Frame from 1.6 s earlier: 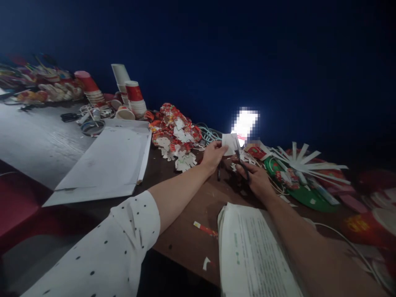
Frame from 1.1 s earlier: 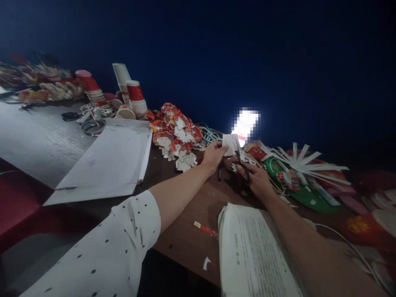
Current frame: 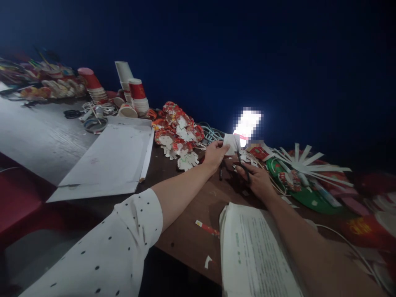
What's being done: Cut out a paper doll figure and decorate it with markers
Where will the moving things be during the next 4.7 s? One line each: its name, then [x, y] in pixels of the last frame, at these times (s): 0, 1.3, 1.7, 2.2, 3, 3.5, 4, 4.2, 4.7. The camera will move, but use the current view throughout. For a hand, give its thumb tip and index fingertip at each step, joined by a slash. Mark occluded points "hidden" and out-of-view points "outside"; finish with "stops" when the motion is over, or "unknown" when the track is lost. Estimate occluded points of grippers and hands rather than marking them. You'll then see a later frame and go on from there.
left hand: [231, 144]/[228, 144] [234, 149]/[233, 148] [234, 148]/[233, 147] [235, 149]/[234, 148] [234, 149]/[233, 148] [235, 148]/[233, 147] [234, 149]/[234, 148] [233, 149]/[233, 148] [236, 151]/[236, 149]

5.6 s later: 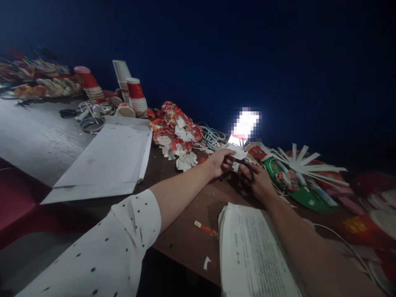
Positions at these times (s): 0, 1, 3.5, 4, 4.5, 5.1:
small white paper cutout: hidden [238, 154] [233, 144] stops
right hand: [240, 166]/[239, 170] [239, 165]/[240, 172] [238, 167]/[234, 163] [238, 167]/[233, 164] stops

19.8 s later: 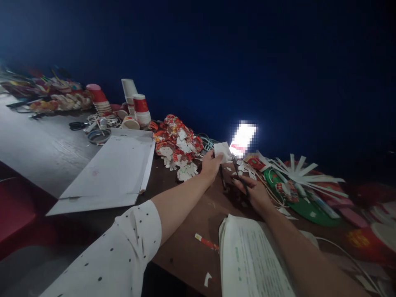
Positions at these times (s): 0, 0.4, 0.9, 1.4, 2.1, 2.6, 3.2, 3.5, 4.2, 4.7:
small white paper cutout: [222, 152] [236, 166] [241, 168] [239, 169] [230, 164] [237, 166] [239, 162] [226, 148] [233, 154] [235, 154]
black-handled scissors: [239, 176] [256, 168] [257, 166] [254, 168] [252, 171] [254, 167] [257, 169] [243, 170] [237, 170] [241, 169]
left hand: [223, 153]/[223, 151] [237, 166]/[235, 163] [241, 171]/[239, 167] [242, 170]/[240, 168] [234, 160]/[231, 161] [238, 168]/[237, 164] [235, 163]/[230, 164] [226, 152]/[221, 155] [235, 157]/[228, 161] [237, 158]/[230, 162]
right hand: [234, 181]/[231, 177] [244, 173]/[248, 166] [246, 171]/[249, 166] [243, 173]/[246, 168] [241, 174]/[243, 170] [242, 172]/[245, 167] [247, 170]/[248, 166] [236, 175]/[234, 170] [231, 175]/[229, 173] [235, 172]/[231, 171]

